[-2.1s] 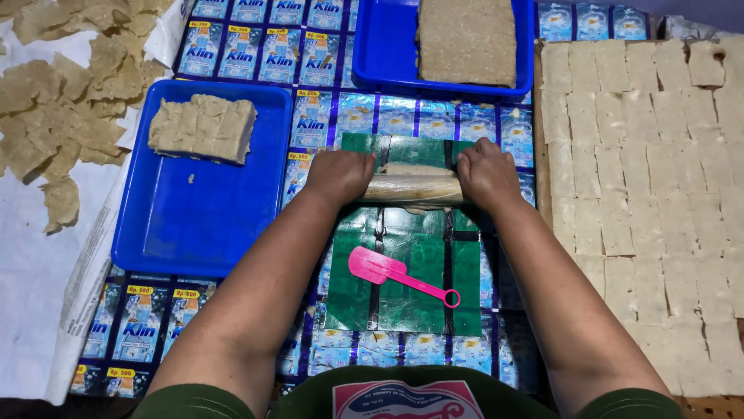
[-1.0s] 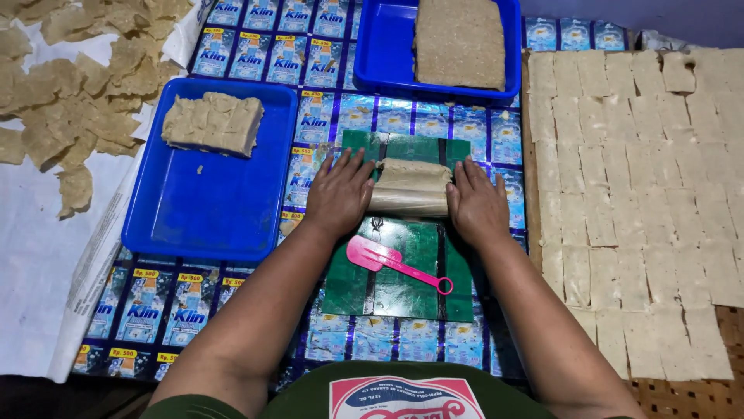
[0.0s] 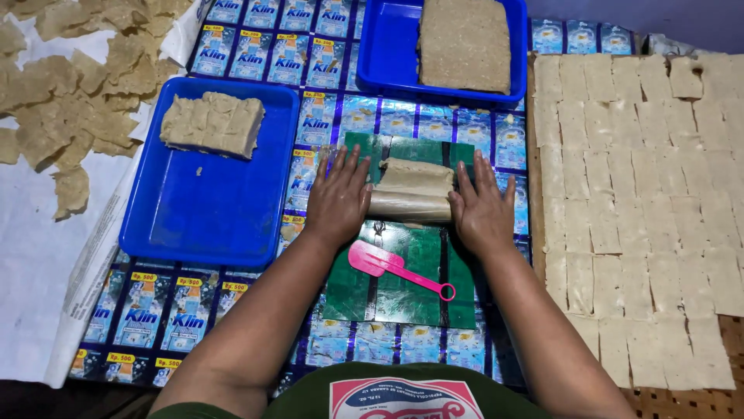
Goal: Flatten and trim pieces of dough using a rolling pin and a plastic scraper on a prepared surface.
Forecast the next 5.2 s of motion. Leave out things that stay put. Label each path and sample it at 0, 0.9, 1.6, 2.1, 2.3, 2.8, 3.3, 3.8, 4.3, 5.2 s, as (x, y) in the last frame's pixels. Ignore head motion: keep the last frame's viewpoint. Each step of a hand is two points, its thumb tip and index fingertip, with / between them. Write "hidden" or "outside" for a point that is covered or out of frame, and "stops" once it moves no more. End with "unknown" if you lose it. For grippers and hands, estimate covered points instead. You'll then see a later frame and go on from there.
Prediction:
wooden rolling pin: (408, 206) (411, 183) (408, 210) (409, 194) (411, 179) (408, 200) (388, 196) (331, 179) stops
pink plastic scraper: (396, 269) (396, 269) (396, 269) (396, 269) (396, 269) (396, 269) (396, 266) (444, 261) (446, 245) (402, 245)
left hand: (370, 186)/(368, 159) (376, 140)/(368, 115) (369, 193)/(365, 165) (372, 167)/(366, 141) (373, 135)/(365, 113) (373, 188)/(368, 159) (365, 241)/(342, 213) (337, 235)/(314, 209) stops
right hand: (451, 193)/(460, 164) (457, 148)/(465, 125) (452, 199)/(465, 170) (456, 175)/(462, 146) (458, 147)/(466, 117) (449, 187)/(456, 156) (395, 284)/(400, 260) (441, 280)/(449, 279) (442, 261)/(448, 261) (396, 264)/(405, 259)

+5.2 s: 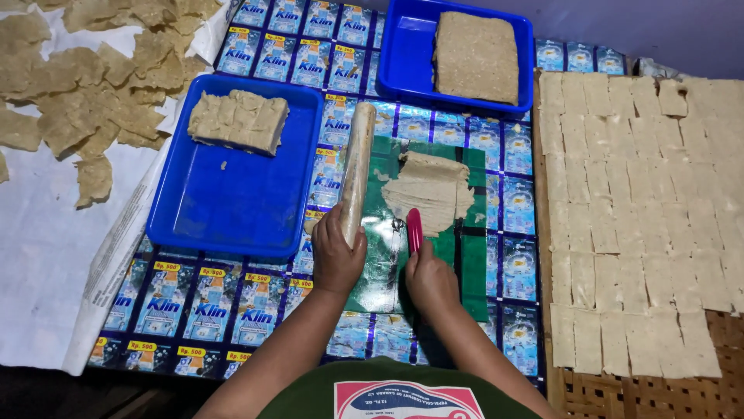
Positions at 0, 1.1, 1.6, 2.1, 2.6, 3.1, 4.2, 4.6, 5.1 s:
pink plastic scraper: (415, 243) (473, 208) (500, 220) (462, 217) (498, 198) (494, 194) (507, 244) (505, 214) (507, 261)
narrow dough trimming: hidden hidden hidden hidden hidden hidden (467, 199) (471, 184) (506, 216)
right hand: (413, 258)/(420, 254) (473, 226)/(470, 208) (498, 227)/(495, 224) (461, 220)/(457, 217) (498, 204)/(495, 205) (494, 196)/(492, 201) (504, 249)/(493, 233) (507, 212)/(507, 210) (511, 257)/(508, 264)

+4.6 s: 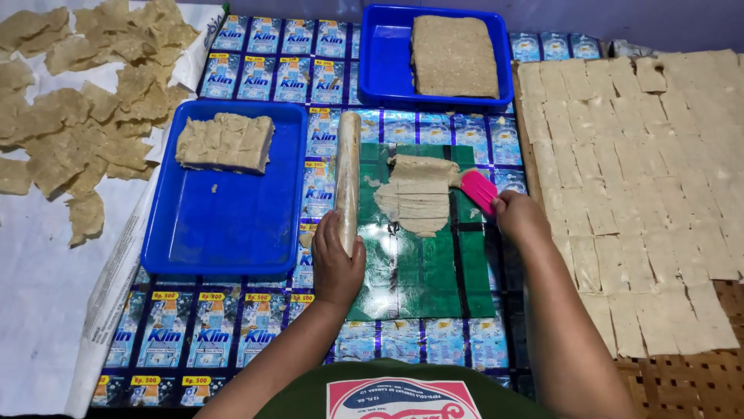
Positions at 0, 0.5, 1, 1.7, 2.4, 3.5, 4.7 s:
pink plastic scraper: (495, 206) (502, 252) (478, 259) (444, 267) (446, 225) (447, 210) (457, 236)
rectangular dough slice: (423, 206) (423, 206) (423, 206) (423, 206) (424, 203) (435, 231) (728, 283)
narrow dough trimming: (458, 180) (491, 207) stops
small dough scrap: (423, 227) (423, 227) (423, 227) (405, 241) (412, 232) stops
left hand: (359, 239)/(341, 214) (358, 238)/(340, 214) (359, 240)/(339, 216) (356, 234)/(338, 214) (402, 188)/(418, 197) (423, 177)/(432, 203) (448, 242)/(462, 248)
right hand: (497, 204)/(497, 202) (506, 248)/(504, 255) (481, 257)/(481, 262) (449, 283)/(451, 274) (445, 238)/(449, 235) (485, 219)/(451, 216) outside

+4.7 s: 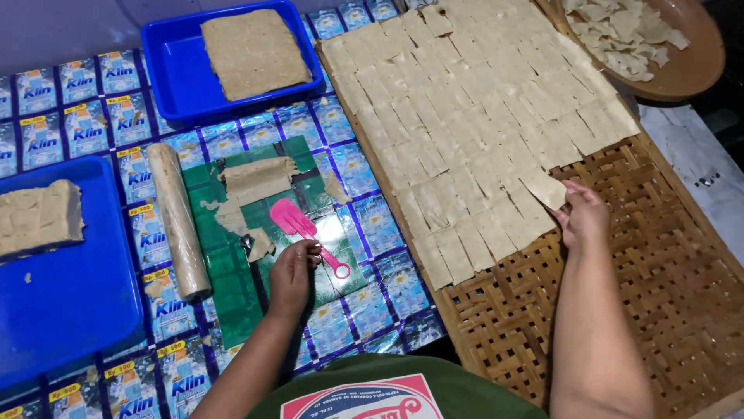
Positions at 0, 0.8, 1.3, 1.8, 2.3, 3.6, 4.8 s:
wooden rolling pin: (178, 221) (178, 221) (178, 221) (162, 225) (168, 226) (163, 225) (167, 213)
pink plastic scraper: (307, 234) (307, 234) (307, 234) (300, 239) (280, 240) (255, 216) (263, 210)
rectangular dough slice: (545, 190) (545, 211) stops
small dough scrap: (259, 243) (259, 243) (259, 243) (259, 243) (227, 250) hidden hidden
left hand: (298, 246)/(318, 245) (302, 250)/(316, 245) (279, 246)/(307, 246) (217, 274)/(200, 257) (222, 280)/(213, 264) (218, 283)/(192, 259) (210, 262)/(173, 237)
right hand: (573, 190)/(571, 182) (572, 211)/(579, 203) (337, 259)/(342, 237) (334, 253)/(334, 243) (298, 247)/(285, 238) (263, 240)/(266, 238) (293, 228)/(267, 209)

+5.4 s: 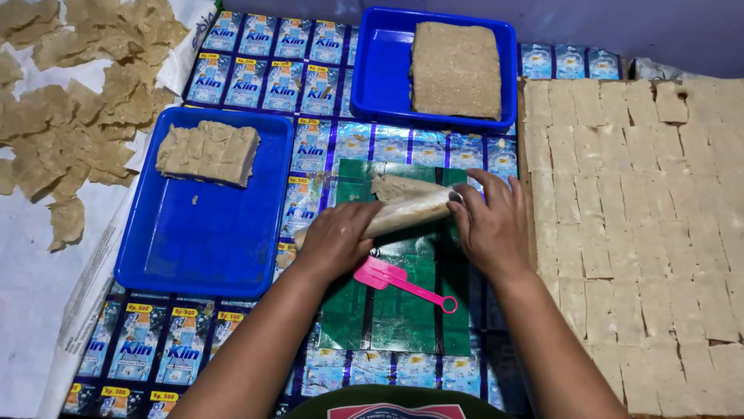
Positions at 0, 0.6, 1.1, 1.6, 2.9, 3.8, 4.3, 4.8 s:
wooden rolling pin: (381, 219) (407, 185) (406, 190) (410, 202) (409, 195) (404, 233) (402, 212) (398, 206)
left hand: (367, 245)/(381, 205) (385, 158)/(376, 165) (382, 169)/(377, 145) (393, 188)/(382, 161) (395, 175)/(390, 147) (390, 231)/(386, 200) (376, 194)/(369, 170) (370, 183)/(369, 160)
right hand: (448, 203)/(456, 190) (444, 160)/(453, 173) (441, 163)/(459, 158) (441, 177)/(447, 158) (441, 172)/(459, 147) (435, 269)/(441, 233) (431, 202)/(448, 173) (434, 199)/(454, 172)

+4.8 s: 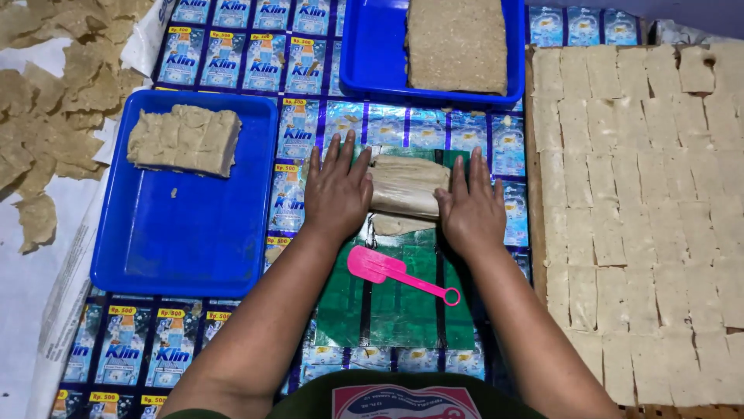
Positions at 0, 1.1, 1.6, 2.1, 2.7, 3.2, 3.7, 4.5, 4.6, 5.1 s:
wooden rolling pin: (400, 198) (402, 184) (402, 230) (329, 186) stops
pink plastic scraper: (399, 275) (399, 275) (399, 275) (427, 281) (442, 263) (446, 216) (387, 266) (387, 215) (401, 214) (483, 232)
left hand: (370, 175)/(368, 149) (370, 150)/(358, 121) (362, 244)/(358, 214) (328, 245)/(305, 223) stops
right hand: (438, 190)/(459, 160) (437, 150)/(458, 120) (424, 249)/(439, 212) (430, 314)/(438, 300) (439, 282)/(448, 278) (442, 232)/(452, 228) (383, 285)/(392, 276) (383, 229)/(395, 221) (396, 231)/(406, 224) (486, 240)/(481, 234)

